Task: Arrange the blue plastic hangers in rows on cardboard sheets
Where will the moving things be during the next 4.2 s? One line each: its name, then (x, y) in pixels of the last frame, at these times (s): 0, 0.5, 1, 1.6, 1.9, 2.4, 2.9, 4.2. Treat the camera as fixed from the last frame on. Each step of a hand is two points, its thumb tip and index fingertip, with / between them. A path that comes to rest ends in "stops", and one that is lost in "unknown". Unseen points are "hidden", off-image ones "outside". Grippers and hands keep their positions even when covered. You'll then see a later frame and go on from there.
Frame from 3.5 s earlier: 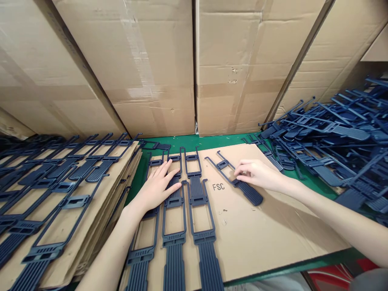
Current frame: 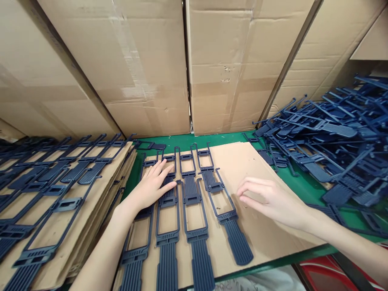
blue plastic hanger: (225, 212) (225, 210) (226, 220) (223, 217) stops
left hand: (174, 182)/(173, 166) (206, 169)/(215, 167) (207, 170)/(214, 166) (208, 171)/(214, 164) (221, 172)/(218, 160) (220, 173)/(215, 159) stops
right hand: (243, 195)/(241, 200) (221, 187)/(217, 188) (219, 197)/(218, 195) (219, 192)/(218, 194) (252, 171)/(249, 171) (281, 165)/(278, 164) (280, 152)/(276, 150) (306, 125)/(309, 116)

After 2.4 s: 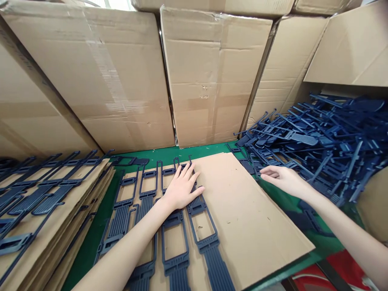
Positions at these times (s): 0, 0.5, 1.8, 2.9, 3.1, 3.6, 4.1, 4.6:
blue plastic hanger: hidden hidden (281, 127) (218, 177) (217, 179) (213, 178) (211, 180) (210, 180)
right hand: (262, 176)/(260, 175) (260, 164)/(257, 161) (280, 136)/(281, 129) (219, 172)/(219, 176) (219, 177)/(219, 180) (219, 180)/(216, 182) (220, 186)/(215, 190) (218, 180)/(213, 185)

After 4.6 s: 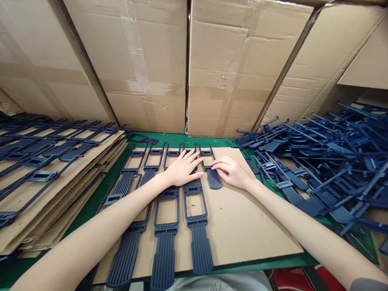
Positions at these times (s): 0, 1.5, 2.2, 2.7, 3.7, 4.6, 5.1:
blue plastic hanger: hidden (348, 188) (350, 196) (368, 203) outside (274, 210) (268, 210)
right hand: (218, 168)/(212, 172) (306, 175)/(306, 170) (341, 216)/(336, 208) (355, 222)/(342, 214) outside/(358, 210) (282, 202)/(275, 201) (265, 206)/(253, 197)

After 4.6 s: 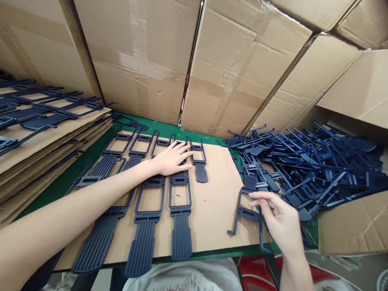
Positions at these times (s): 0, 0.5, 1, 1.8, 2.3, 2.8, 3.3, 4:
blue plastic hanger: (252, 206) (246, 206) (244, 199) (212, 208) (208, 209) (205, 209) stops
right hand: (260, 199)/(254, 198) (244, 202)/(235, 193) (251, 193)/(250, 191) (219, 198)/(218, 197) (217, 202)/(211, 201) (216, 203)/(211, 204) (217, 201)/(210, 199) (262, 213)/(256, 206)

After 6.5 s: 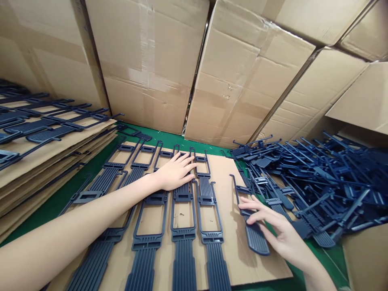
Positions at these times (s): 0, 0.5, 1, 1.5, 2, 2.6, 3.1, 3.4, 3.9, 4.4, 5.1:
blue plastic hanger: (249, 213) (240, 216) (247, 218) (240, 197) (234, 177) (230, 174) stops
blue plastic hanger: hidden hidden hidden hidden hidden hidden hidden hidden (261, 185) (267, 179) (242, 215)
right hand: (256, 223)/(250, 227) (236, 220)/(231, 211) (239, 214)/(238, 218) (243, 194)/(240, 194) (231, 176)/(233, 176) (227, 180)/(225, 172) (224, 182)/(223, 174) (238, 174)/(235, 172) (255, 185)/(262, 175) (263, 176)/(267, 164) (236, 175)/(231, 174)

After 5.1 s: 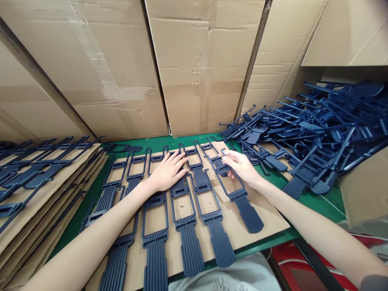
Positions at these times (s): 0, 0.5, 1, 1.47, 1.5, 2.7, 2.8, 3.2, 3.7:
blue plastic hanger: (236, 192) (238, 195) (240, 200) (233, 203) stops
right hand: (222, 158)/(219, 158) (223, 161)/(224, 158) (226, 159)/(227, 163) (223, 163)/(226, 165) (223, 164)/(227, 165) (224, 169)/(223, 167) (224, 169)/(222, 167) (221, 167)/(220, 164) (220, 172)/(214, 169)

